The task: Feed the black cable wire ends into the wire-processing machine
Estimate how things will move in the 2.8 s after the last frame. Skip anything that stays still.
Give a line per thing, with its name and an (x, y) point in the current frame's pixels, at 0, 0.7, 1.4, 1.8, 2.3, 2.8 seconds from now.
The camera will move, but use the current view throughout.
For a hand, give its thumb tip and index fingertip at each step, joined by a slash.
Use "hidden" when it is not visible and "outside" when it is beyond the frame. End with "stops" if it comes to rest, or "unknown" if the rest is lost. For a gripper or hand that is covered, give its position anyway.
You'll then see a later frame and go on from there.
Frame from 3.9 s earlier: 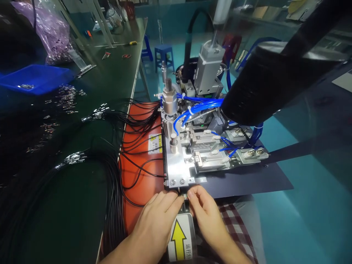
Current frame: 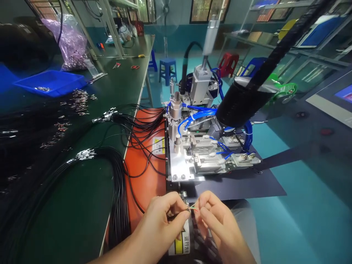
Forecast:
left hand: (190, 211)/(187, 219) (192, 211)/(187, 214) (190, 203)/(188, 206) (193, 206)/(189, 210) (192, 201)/(184, 207) (192, 207)/(185, 209)
right hand: (199, 206)/(201, 211) (190, 210)/(192, 216) (187, 205)/(188, 215) (188, 209)/(190, 219) (194, 203)/(194, 207) (192, 211)/(192, 218)

